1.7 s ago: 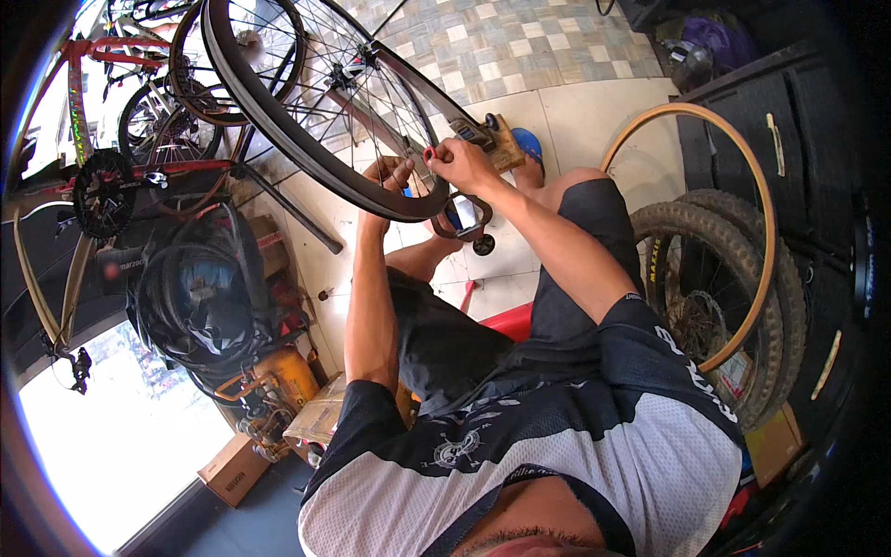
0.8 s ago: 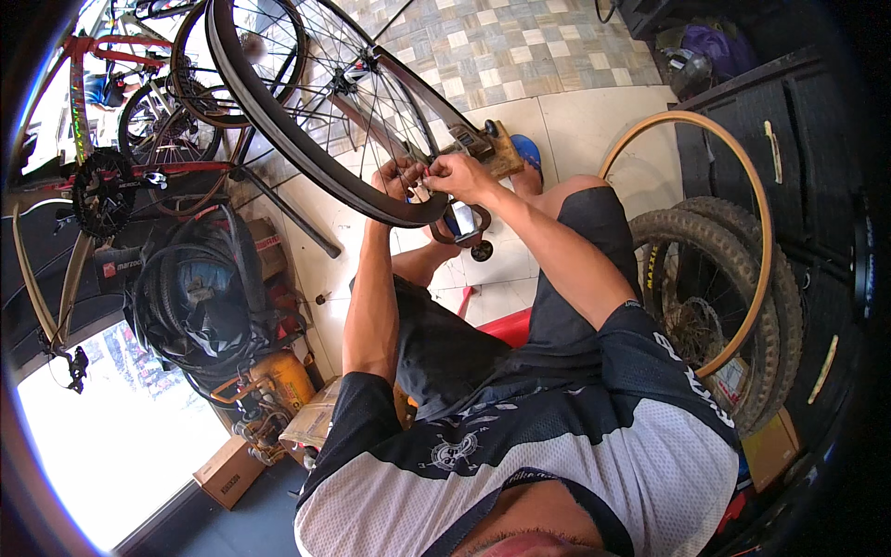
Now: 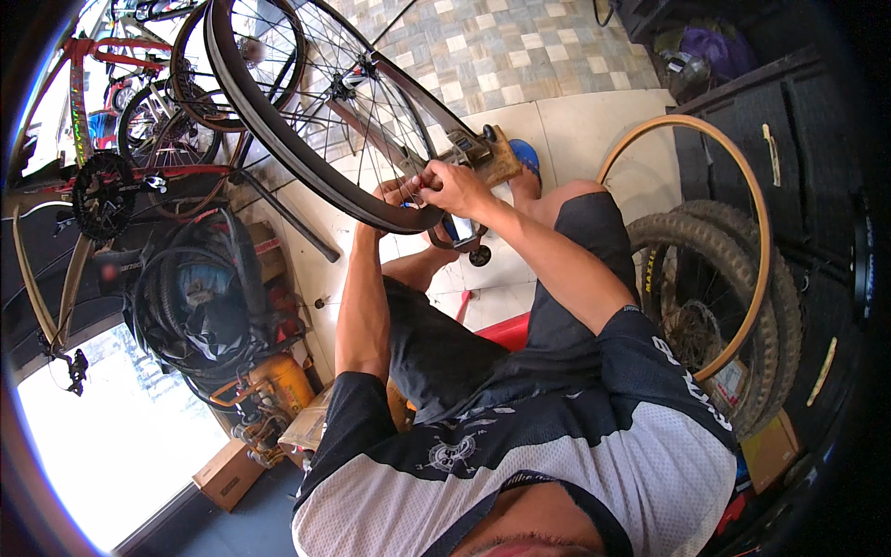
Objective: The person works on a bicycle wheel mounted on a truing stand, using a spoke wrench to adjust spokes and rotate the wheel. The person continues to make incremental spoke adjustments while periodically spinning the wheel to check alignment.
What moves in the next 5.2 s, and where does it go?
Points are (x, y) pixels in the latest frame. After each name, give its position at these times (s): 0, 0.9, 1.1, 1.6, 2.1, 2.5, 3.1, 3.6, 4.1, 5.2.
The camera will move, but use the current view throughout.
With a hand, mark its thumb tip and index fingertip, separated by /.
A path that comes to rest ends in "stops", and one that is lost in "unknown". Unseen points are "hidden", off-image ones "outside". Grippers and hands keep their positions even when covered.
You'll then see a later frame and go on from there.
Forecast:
small red spoke wrench: (420, 181) (421, 179) (421, 178) (420, 179) (418, 181) (417, 183) (416, 186) (423, 183) (425, 183) (434, 156)
left hand: (415, 177)/(424, 187) (415, 176)/(425, 183) (414, 175)/(424, 183) (414, 176)/(422, 187) (416, 178)/(423, 185) (423, 180)/(428, 186) (417, 175)/(424, 184) (415, 176)/(424, 185) (419, 177)/(427, 185) (412, 155)/(416, 165)
right hand: (423, 191)/(432, 180) (423, 192)/(431, 177) (422, 191)/(432, 178) (423, 190)/(430, 179) (435, 220)/(440, 200) (522, 203)/(389, 125) (434, 164)/(440, 160) (424, 195)/(435, 189) (426, 192)/(434, 190) (432, 168)/(436, 165)

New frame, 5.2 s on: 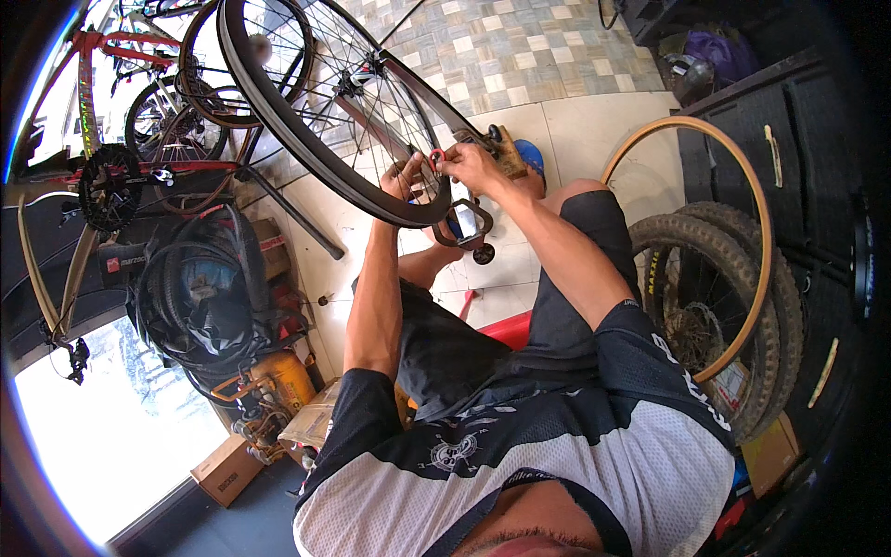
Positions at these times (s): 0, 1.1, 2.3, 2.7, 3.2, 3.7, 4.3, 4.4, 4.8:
small red spoke wrench: (436, 157) (421, 178) hidden (420, 183) (431, 183) (425, 181) (429, 175) (428, 177) (433, 162)
left hand: (414, 156)/(418, 166) (397, 159)/(416, 162) (427, 176)/(429, 182) (425, 177)/(429, 183) (425, 174)/(426, 185) (424, 174)/(425, 187) (429, 168)/(423, 187) (427, 169)/(423, 188) (401, 171)/(402, 179)
right hand: (433, 169)/(438, 167) (429, 188)/(438, 180) (461, 240)/(439, 163) (459, 231)/(440, 177) (439, 194)/(447, 187) (433, 188)/(440, 186) (433, 182)/(436, 176) (433, 183)/(434, 178) (432, 170)/(440, 167)

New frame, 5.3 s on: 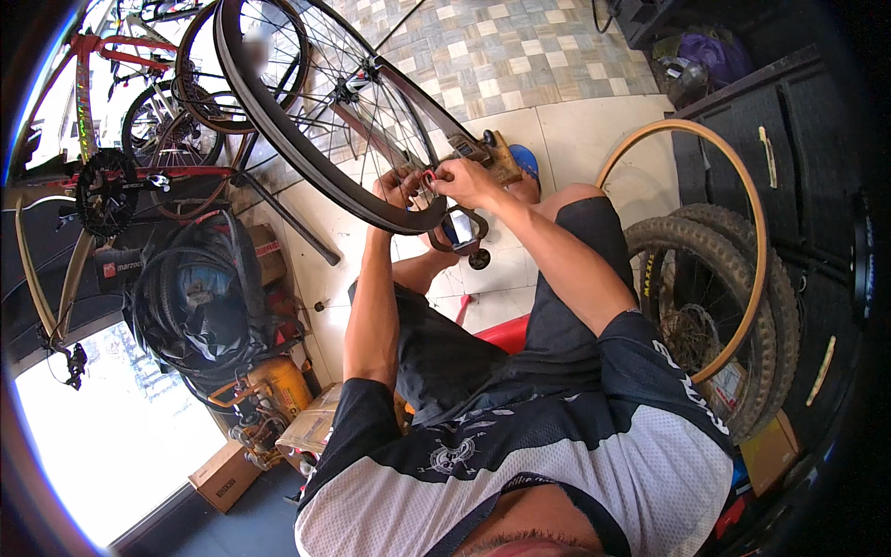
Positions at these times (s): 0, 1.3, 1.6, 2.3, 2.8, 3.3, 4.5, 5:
small red spoke wrench: (427, 178) (426, 182) (433, 176) (438, 154) (441, 153) (447, 155) (418, 179) (416, 179)
right hand: (432, 184)/(440, 181) (428, 193)/(430, 183) (433, 189)/(432, 178) (440, 160)/(445, 157) (445, 160)/(450, 156) (450, 163)/(456, 155) (416, 191)/(425, 184) (417, 192)/(418, 183)

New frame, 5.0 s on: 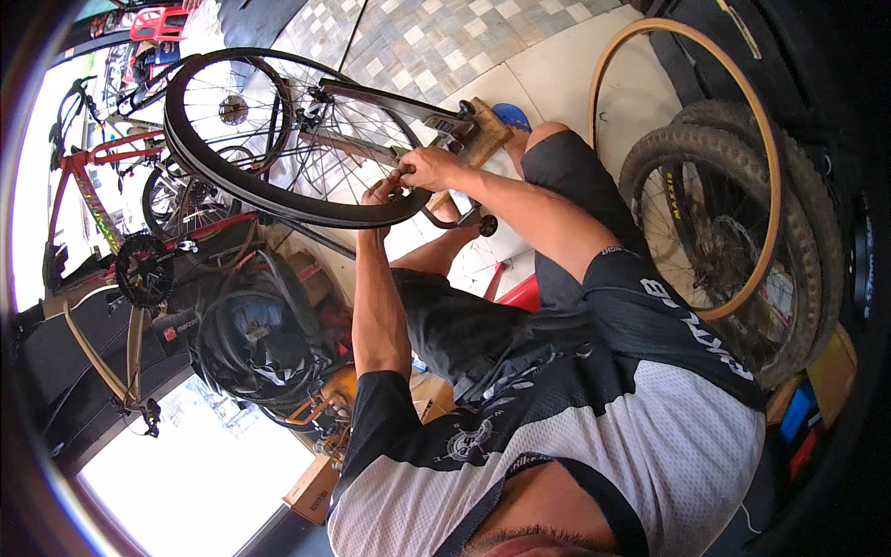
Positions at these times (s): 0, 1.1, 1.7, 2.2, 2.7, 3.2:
small red spoke wrench: (400, 170) (396, 157) (401, 131) stops
left hand: (393, 173)/(402, 178) (379, 162)/(394, 162) (367, 162)/(395, 155) (371, 159)/(394, 155) stops
right hand: (403, 181)/(405, 172) (398, 159)/(406, 157) (400, 134)/(407, 133) stops

